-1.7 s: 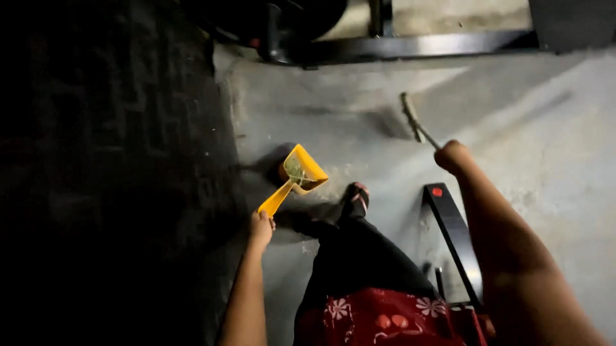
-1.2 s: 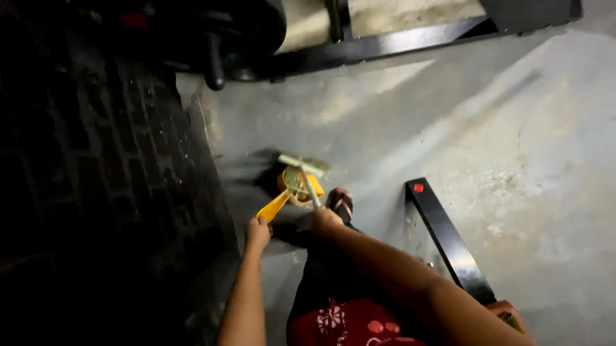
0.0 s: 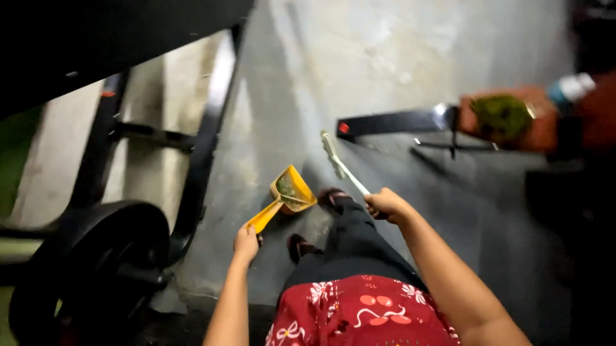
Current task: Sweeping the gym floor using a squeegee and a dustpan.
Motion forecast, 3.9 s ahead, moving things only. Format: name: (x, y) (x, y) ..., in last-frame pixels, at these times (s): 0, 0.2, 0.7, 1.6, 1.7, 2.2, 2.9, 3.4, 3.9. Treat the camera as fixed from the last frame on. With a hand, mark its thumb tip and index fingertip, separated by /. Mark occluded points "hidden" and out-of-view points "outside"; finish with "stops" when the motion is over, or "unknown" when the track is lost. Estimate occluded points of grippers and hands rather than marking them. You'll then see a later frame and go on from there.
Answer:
yellow long-handled dustpan: (287, 195) (308, 197) (373, 213) (443, 203) (442, 202) (439, 203) (442, 205) (423, 208) (405, 229)
pale green squeegee-style broom: (345, 171) (365, 188) (453, 226) (554, 226) (538, 226) (440, 210) (493, 231) (453, 238) (478, 328)
left hand: (252, 225)/(258, 223) (266, 218)/(272, 217) (326, 220)/(330, 222) (403, 210)/(397, 209) (400, 211)/(396, 209) (406, 213)/(403, 211) (406, 211)/(404, 210) (386, 208)/(387, 213) (378, 219)/(374, 221)
right hand: (366, 199)/(370, 207) (392, 231)/(394, 237) (454, 267)/(455, 273) (531, 250)/(530, 252) (510, 246)/(514, 248) (446, 260)/(440, 254) (468, 260)/(467, 262) (463, 309)/(460, 295) outside

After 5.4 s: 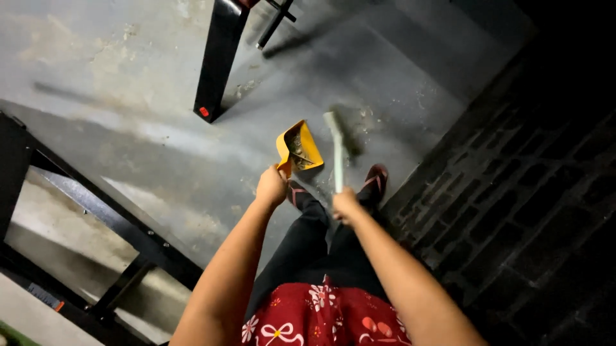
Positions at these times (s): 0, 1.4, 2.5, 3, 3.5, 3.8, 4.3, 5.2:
yellow long-handled dustpan: (295, 150) (299, 156) (287, 152) (285, 154) (284, 152) (280, 158) (277, 164) (228, 186)
pale green squeegee-style broom: (338, 146) (351, 158) (385, 129) (302, 148) (376, 99) (420, 58) (297, 125) (310, 68)
left hand: (282, 170)/(280, 168) (278, 173)/(278, 171) (281, 173)/(279, 172) (282, 172)/(280, 171) (258, 207)/(261, 200) (263, 214)/(267, 208) (271, 208)/(274, 202) (223, 230)/(228, 222)
right hand: (335, 197)/(332, 191) (386, 221)/(380, 207) (409, 174)/(405, 171) (329, 191)/(324, 183) (430, 121)/(428, 123) (451, 58)/(449, 66) (325, 164)/(325, 162) (327, 83)/(329, 85)

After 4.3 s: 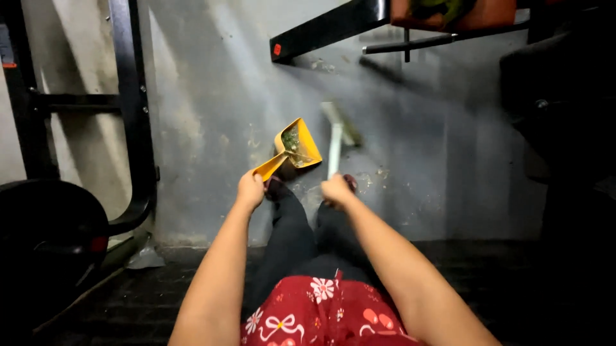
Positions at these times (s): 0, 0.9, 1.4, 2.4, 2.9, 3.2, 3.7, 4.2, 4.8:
yellow long-handled dustpan: (294, 148) (244, 127) (230, 128) (230, 55) (206, 23) outside outside outside outside
pale green squeegee-style broom: (336, 137) (387, 111) (237, 116) outside outside outside outside outside outside
left hand: (258, 174)/(263, 171) (208, 153)/(216, 150) (221, 138)/(225, 146) (200, 101)/(209, 102) (173, 70)/(179, 70) (144, 34)/(153, 36) outside outside outside
right hand: (326, 184)/(326, 182) (386, 134)/(386, 136) (259, 168)/(258, 156) (326, 2)/(333, 12) outside outside outside outside outside

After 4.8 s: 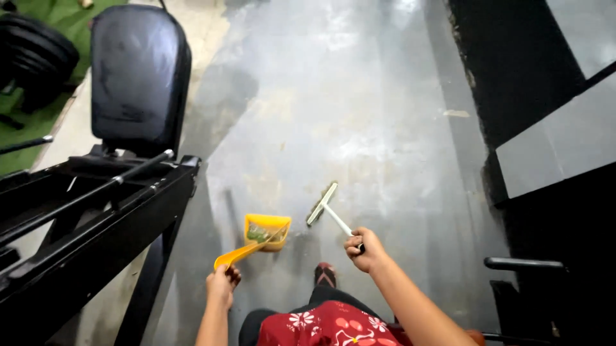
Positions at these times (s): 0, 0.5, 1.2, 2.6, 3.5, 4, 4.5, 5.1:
yellow long-handled dustpan: (263, 235) (335, 181) (376, 173) (449, 190) (454, 185) stops
pale green squeegee-style broom: (333, 214) (383, 202) (413, 197) (545, 220) (503, 203) (499, 213) (518, 211) (487, 213)
left hand: (224, 263)/(230, 265) (287, 193)/(291, 198) (340, 155)/(339, 161) (421, 193)/(421, 198) (435, 192)/(433, 195) stops
right hand: (354, 230)/(358, 234) (394, 228)/(397, 233) (397, 232)/(396, 237) (554, 255)/(557, 259) (535, 245)/(532, 244) (486, 236)/(487, 240) (537, 249)/(534, 249) (479, 241)/(479, 244)

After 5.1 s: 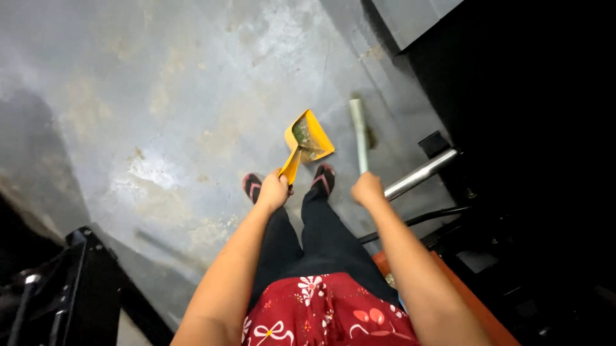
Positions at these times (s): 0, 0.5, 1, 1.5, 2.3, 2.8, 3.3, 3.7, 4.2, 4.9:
yellow long-handled dustpan: (305, 141) (302, 141) (302, 145) (287, 153) (259, 164) (258, 166) (257, 166) (253, 165) (253, 169) (260, 185)
pale green squeegee-style broom: (361, 136) (404, 115) (339, 140) (334, 154) (288, 192) (340, 219) (290, 183) (321, 219) (298, 221) (337, 227)
left hand: (283, 175)/(288, 170) (282, 175)/(288, 173) (284, 175)/(287, 171) (245, 177)/(253, 172) (236, 176)/(238, 174) (240, 178)/(240, 180) (233, 179)/(236, 179) (235, 178)/(236, 179) (230, 178)/(233, 178) (220, 189)/(213, 168)
right hand: (362, 183)/(365, 181) (413, 165)/(419, 161) (345, 196)/(350, 190) (356, 230)/(365, 216) (273, 241)/(279, 238) (339, 280)/(344, 275) (271, 229)/(280, 223) (330, 282)/(334, 273) (293, 272)/(298, 265) (362, 280)/(365, 268)

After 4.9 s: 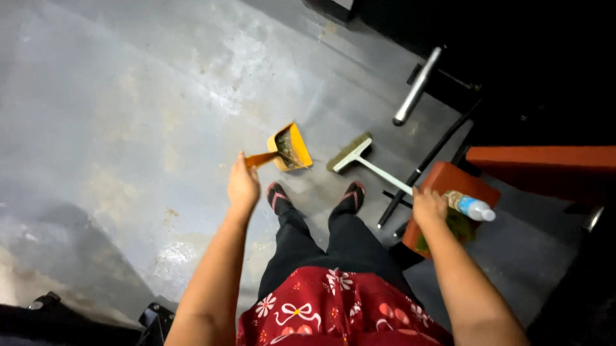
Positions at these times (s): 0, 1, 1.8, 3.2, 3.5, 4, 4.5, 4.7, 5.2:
yellow long-handled dustpan: (285, 150) (307, 149) (307, 152) (284, 155) (280, 155) stops
pale green squeegee-style broom: (371, 166) (412, 172) (442, 166) (347, 169) (348, 148) (323, 176) (328, 178) (323, 175) (361, 178)
left hand: (253, 168)/(240, 152) (246, 169)/(233, 156) (250, 167)/(239, 154) (251, 164)/(247, 153) (253, 162)/(251, 154) (253, 161)/(254, 154) (254, 158)/(255, 150) (254, 158)/(255, 149) (258, 157)/(252, 147)
right hand: (418, 198)/(415, 189) (462, 199)/(457, 195) (480, 222)/(481, 207) (367, 210)/(369, 206) (378, 203)/(379, 197) (364, 229)/(365, 219) (367, 238)/(366, 228) (367, 246)/(366, 236) (376, 236)/(376, 230)

